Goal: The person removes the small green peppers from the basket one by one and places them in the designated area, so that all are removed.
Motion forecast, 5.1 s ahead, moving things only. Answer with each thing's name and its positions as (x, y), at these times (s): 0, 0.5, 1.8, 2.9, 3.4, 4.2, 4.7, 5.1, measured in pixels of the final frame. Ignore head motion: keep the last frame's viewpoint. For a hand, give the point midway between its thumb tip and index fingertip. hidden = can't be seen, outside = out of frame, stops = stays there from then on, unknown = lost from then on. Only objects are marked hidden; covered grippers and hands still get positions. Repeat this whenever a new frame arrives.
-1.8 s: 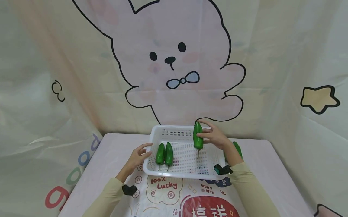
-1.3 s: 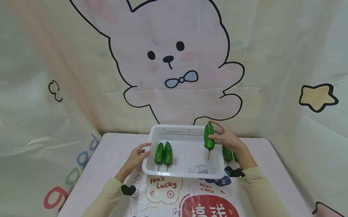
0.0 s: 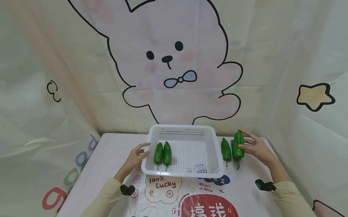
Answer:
green pepper: (239, 145) (244, 146) (245, 150) stops
right hand: (243, 139) (248, 141) (249, 148) (254, 144) (245, 141) (221, 135) (206, 131) (197, 131)

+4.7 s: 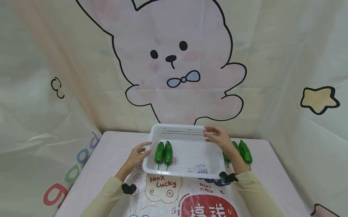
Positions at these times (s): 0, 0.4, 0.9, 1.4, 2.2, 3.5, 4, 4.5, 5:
right hand: (208, 132) (199, 131) (188, 133) (181, 137) (173, 142) (169, 147) (168, 147) (168, 146) (170, 143)

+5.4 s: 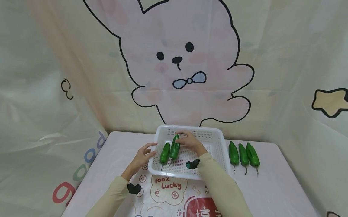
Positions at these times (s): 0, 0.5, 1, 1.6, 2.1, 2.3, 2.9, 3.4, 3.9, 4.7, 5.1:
green pepper: (175, 148) (177, 143) (184, 138) (190, 137) (198, 140) (202, 141) (219, 144) (231, 149) (242, 152) (257, 157) (263, 156)
right hand: (178, 138) (180, 133) (186, 128) (192, 127) (200, 129) (205, 131) (224, 135) (237, 139) (247, 143) (262, 149) (267, 148)

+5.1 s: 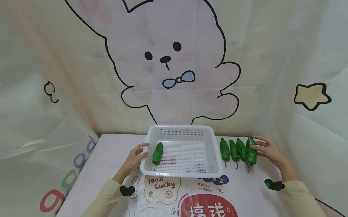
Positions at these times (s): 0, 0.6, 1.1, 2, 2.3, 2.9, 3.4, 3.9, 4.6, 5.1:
right hand: (255, 143) (256, 144) (256, 146) (255, 146) (257, 146) (256, 142) (245, 139) (230, 131) (211, 126) (196, 127)

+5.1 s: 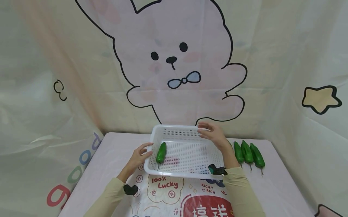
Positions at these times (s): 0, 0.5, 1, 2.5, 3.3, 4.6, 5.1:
green pepper: (162, 154) (162, 154) (162, 154) (162, 154) (161, 154) (164, 147) (168, 142)
right hand: (201, 128) (189, 130) (179, 134) (169, 142) (162, 146) (165, 139) (170, 134)

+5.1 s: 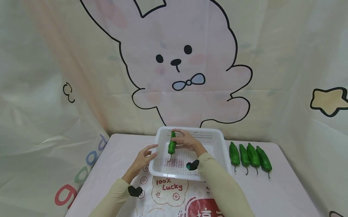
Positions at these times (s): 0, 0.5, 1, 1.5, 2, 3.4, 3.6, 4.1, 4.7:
green pepper: (172, 143) (175, 139) (177, 137) (183, 138) (191, 137) (224, 145) (228, 147) (239, 151) (252, 156)
right hand: (175, 135) (177, 131) (179, 129) (184, 130) (192, 128) (226, 137) (231, 139) (242, 143) (256, 149)

